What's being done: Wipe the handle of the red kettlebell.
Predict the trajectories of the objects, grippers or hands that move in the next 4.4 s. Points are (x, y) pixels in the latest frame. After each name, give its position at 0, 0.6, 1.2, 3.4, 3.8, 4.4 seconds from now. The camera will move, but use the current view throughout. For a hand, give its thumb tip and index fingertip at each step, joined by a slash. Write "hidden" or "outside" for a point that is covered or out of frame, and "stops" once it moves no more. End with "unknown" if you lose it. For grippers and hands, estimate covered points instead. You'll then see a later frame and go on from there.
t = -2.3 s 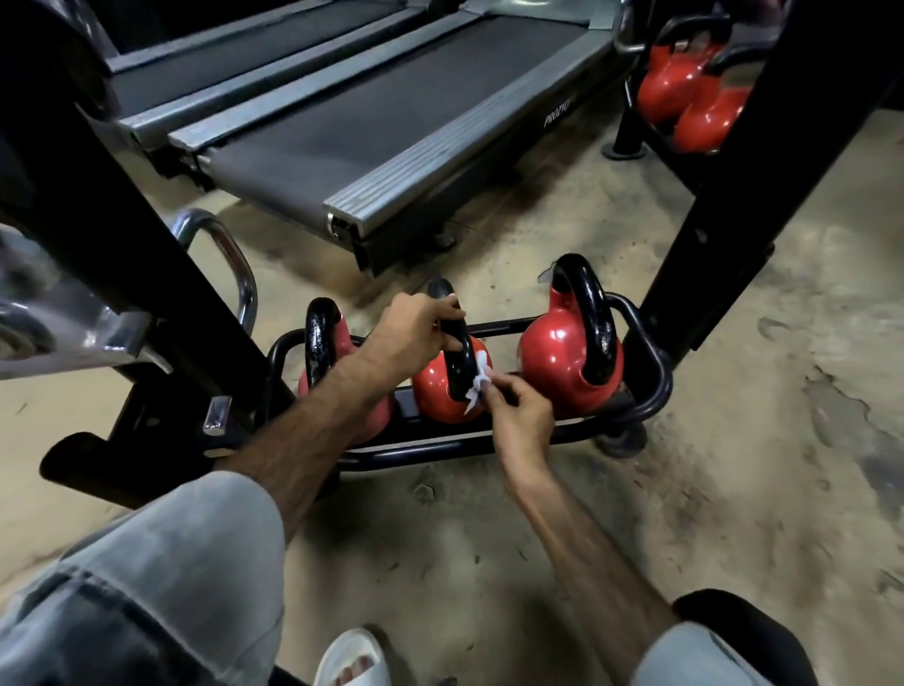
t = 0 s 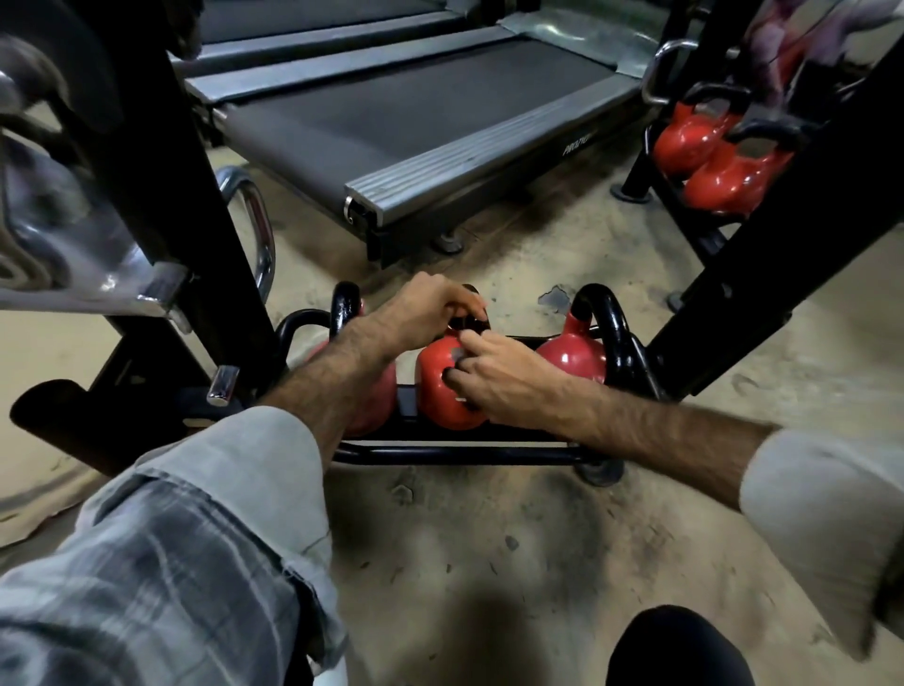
small white wipe: (458, 371) (499, 373) (502, 364) (458, 327) (457, 322) (454, 314)
left hand: (445, 308)/(479, 315) (470, 332)/(479, 318) (472, 331)/(479, 322) (492, 364)/(461, 367) (488, 365)/(466, 362) (486, 365)/(453, 358)
right hand: (468, 383)/(461, 374) (496, 360)/(482, 369) (502, 369)/(505, 363) (454, 312)/(452, 322) unknown

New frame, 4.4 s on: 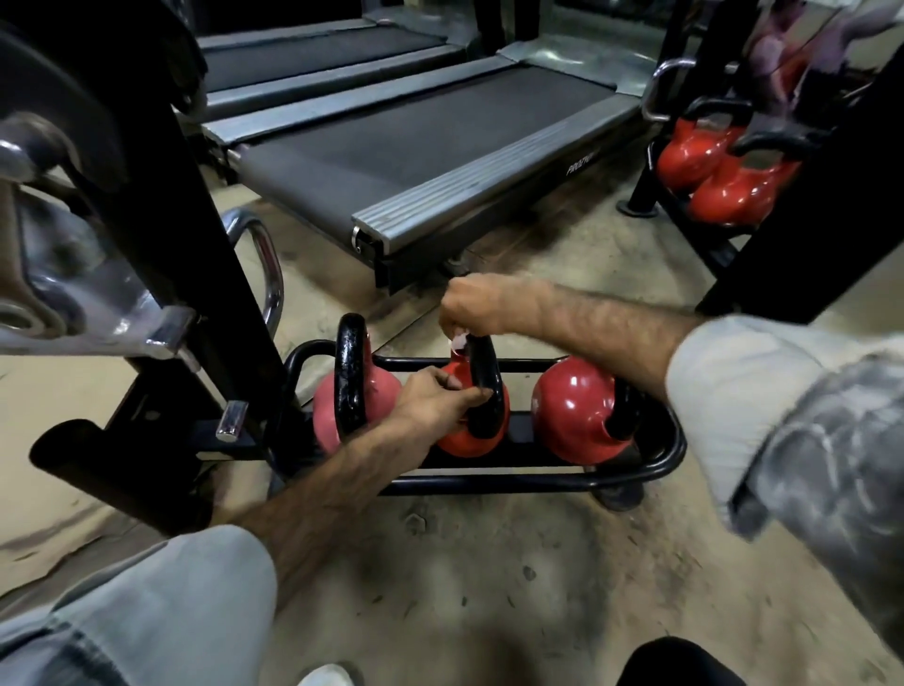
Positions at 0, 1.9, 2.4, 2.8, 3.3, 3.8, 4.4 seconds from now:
small white wipe: (459, 341) (454, 318) (465, 317) (474, 317) (485, 317) (460, 335) (456, 334)
left hand: (492, 392)/(458, 386) (482, 374)/(498, 339) unknown

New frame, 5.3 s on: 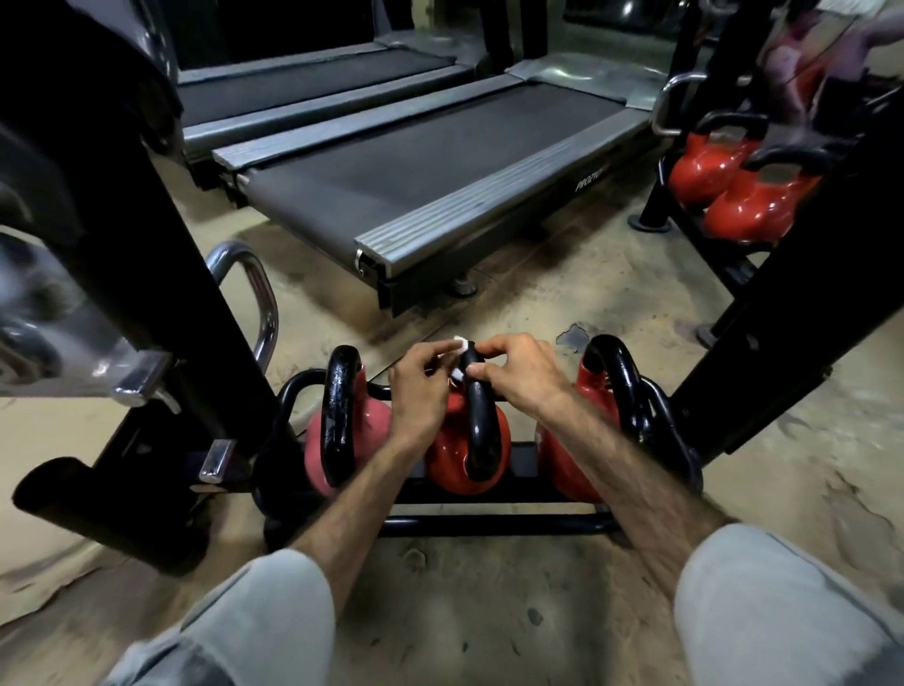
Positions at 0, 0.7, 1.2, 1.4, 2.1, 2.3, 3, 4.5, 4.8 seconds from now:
small white wipe: (459, 354) (470, 370) (721, 432) (705, 460) (666, 452) (651, 481) (655, 419) (643, 439) (608, 440)
left hand: (456, 354)/(460, 345) (466, 366)/(472, 359) (660, 400)/(673, 404) (626, 427)/(652, 412) (635, 427)/(647, 387) (632, 422)/(647, 386) (618, 398)/(645, 388) (613, 387)/(643, 380) (626, 392)/(646, 378)
right hand: (464, 368)/(472, 348) (486, 388)/(477, 360) (723, 439)/(716, 414) (698, 459)/(702, 438) (656, 455)/(670, 440) (643, 484)/(662, 458) (657, 427)/(658, 411) (655, 457)/(648, 440) (632, 449)/(619, 435)

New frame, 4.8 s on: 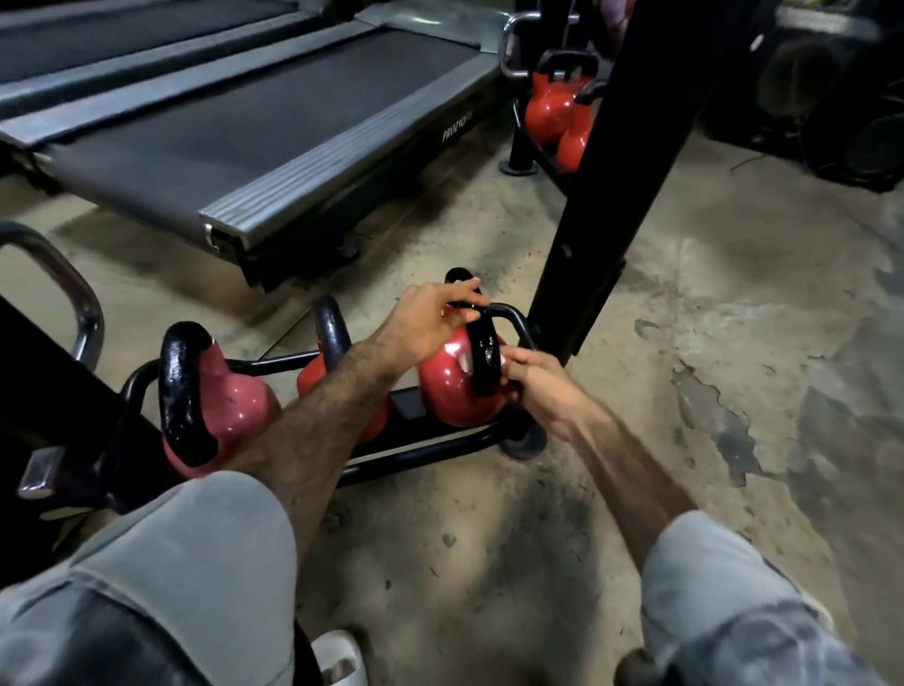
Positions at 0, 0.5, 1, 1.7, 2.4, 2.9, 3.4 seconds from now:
small white wipe: (468, 362) (466, 359) (465, 353) (479, 336) (494, 316) (469, 301) (467, 316)
left hand: (472, 315)/(488, 298) (471, 316)/(487, 299) (461, 333)/(487, 303) (446, 323)/(489, 297) (443, 316)/(480, 288) (478, 334)/(462, 319) (499, 354)/(475, 352)
right hand: (488, 366)/(476, 356) (494, 362)/(484, 357) (498, 354)/(489, 351) (486, 329)/(470, 322) (494, 315)/(492, 310) (476, 308)/(468, 304) (484, 309)/(463, 318)

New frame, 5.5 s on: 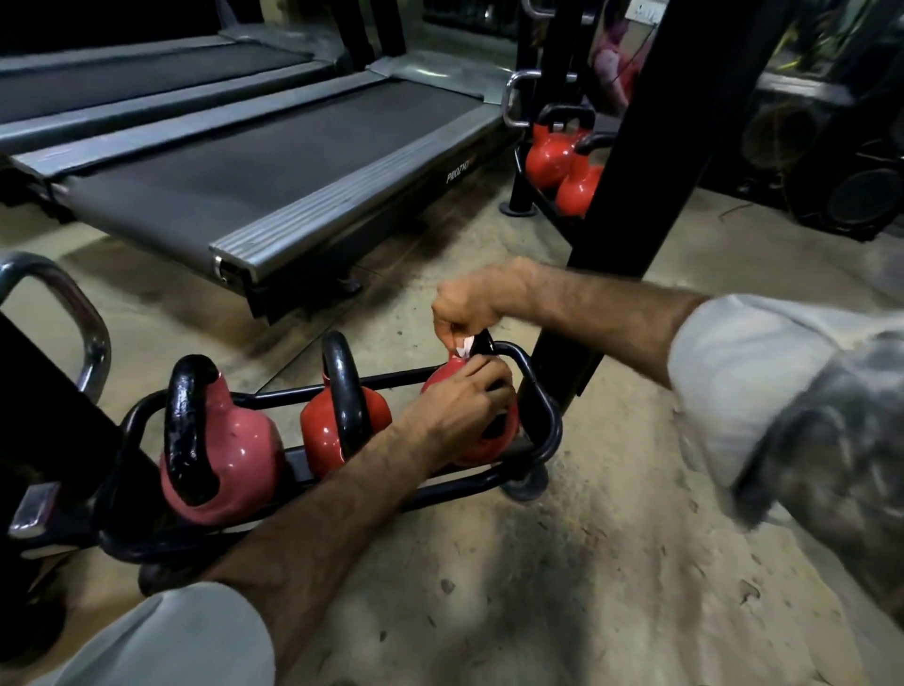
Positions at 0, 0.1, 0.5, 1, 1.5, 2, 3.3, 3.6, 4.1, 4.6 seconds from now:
small white wipe: hidden (463, 338) (471, 306) (474, 305) (467, 333) (457, 336) (469, 298) (454, 309) (481, 317) (473, 303)

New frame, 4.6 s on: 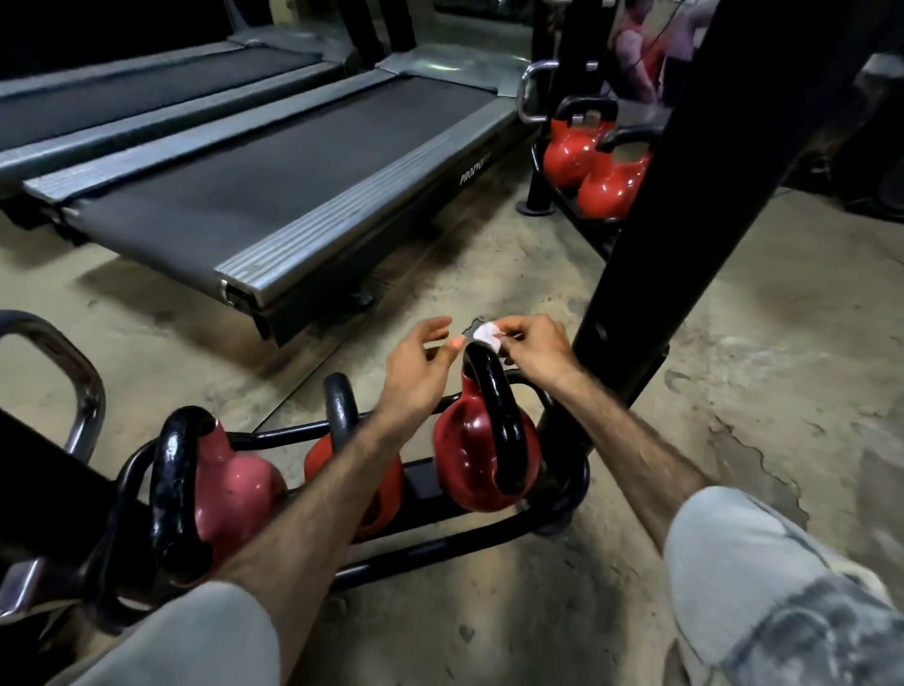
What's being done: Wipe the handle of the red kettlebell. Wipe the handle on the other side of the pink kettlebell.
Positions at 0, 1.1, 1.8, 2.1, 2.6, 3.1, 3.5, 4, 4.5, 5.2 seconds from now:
small white wipe: (487, 337) (463, 349) (462, 358) (463, 363) (460, 358) (467, 341) (463, 374) (447, 387) hidden hidden
left hand: (462, 338)/(453, 321) (464, 354)/(471, 351) (470, 369)/(463, 353) (476, 360)/(474, 364) (471, 363)/(463, 350) (460, 343)/(476, 331) (473, 377)/(471, 378) (449, 402)/(468, 389) unknown
right hand: (494, 337)/(484, 334) (480, 365)/(490, 346) (475, 364)/(485, 348) (477, 364)/(487, 348) (478, 361)/(486, 347) (484, 358)/(489, 344) (485, 359)/(491, 351) (518, 358)/(488, 350) unknown

